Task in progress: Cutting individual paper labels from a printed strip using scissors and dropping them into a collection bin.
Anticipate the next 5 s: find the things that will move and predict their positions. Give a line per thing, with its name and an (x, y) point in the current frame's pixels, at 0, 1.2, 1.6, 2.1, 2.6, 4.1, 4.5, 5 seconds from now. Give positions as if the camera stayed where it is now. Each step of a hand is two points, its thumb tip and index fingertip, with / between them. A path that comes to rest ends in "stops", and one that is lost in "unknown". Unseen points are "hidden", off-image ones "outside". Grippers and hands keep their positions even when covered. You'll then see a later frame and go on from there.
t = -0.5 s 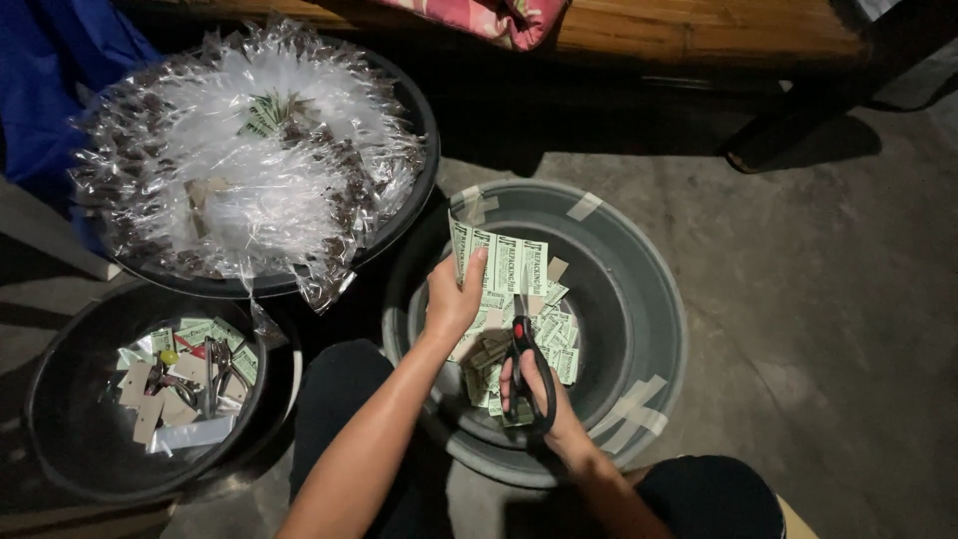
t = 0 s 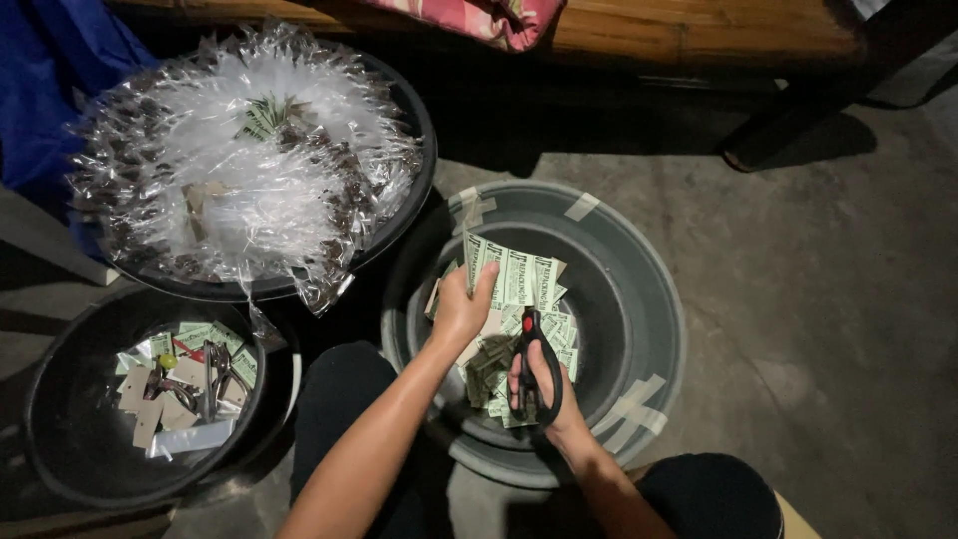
black scissors with red pivot: (531, 332) (510, 343) (513, 341) (540, 328) (540, 335) (543, 327) (505, 351) (515, 345)
short green printed label strip: (509, 274) (496, 267) (502, 275) (517, 274) (489, 249) (514, 283) (496, 260) (516, 281)
left hand: (493, 265)/(477, 296) (488, 261)/(487, 289) (498, 268)/(503, 282) (520, 283)/(491, 295) (459, 254)/(455, 267) (495, 272)/(490, 283) (478, 258)/(466, 285) (499, 274)/(479, 298)
right hand: (533, 341)/(511, 374) (521, 354)/(487, 381) (516, 352)/(492, 380) (540, 329)/(511, 360) (542, 347)/(514, 365) (540, 332)/(523, 361) (515, 362)/(485, 381) (520, 354)/(495, 382)

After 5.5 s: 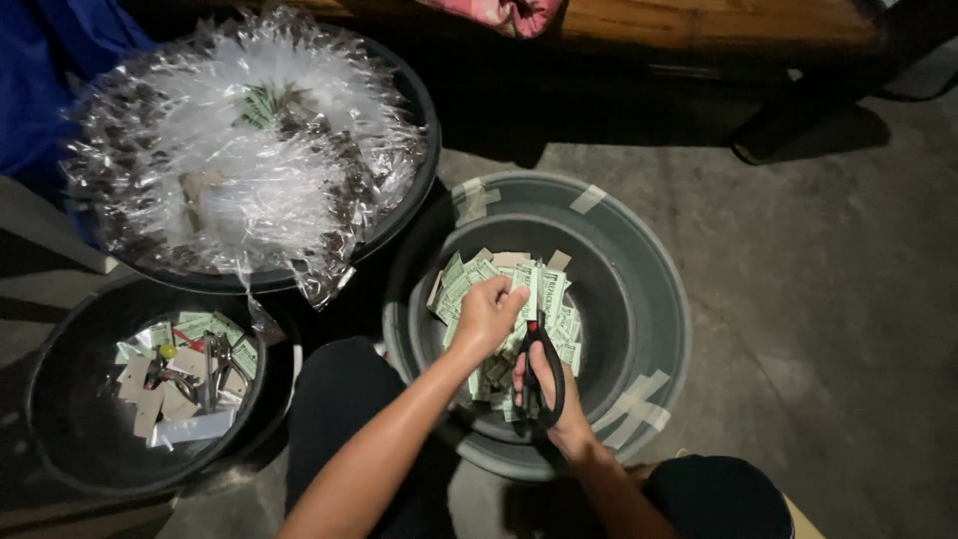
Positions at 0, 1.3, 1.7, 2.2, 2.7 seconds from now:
black scissors with red pivot: (536, 337) (587, 370) (634, 324) (581, 339) (546, 329)
long green printed label strip: hidden (514, 289) (516, 240) (466, 236) (480, 237)
left hand: (525, 290)/(499, 308) (499, 307)/(496, 303) (492, 225)/(482, 239) (479, 235)/(445, 257) (481, 236)/(466, 286)
right hand: (540, 341)/(520, 370) (594, 386)/(563, 405) (601, 328)/(599, 338) (580, 330)/(556, 342) (551, 340)/(527, 366)

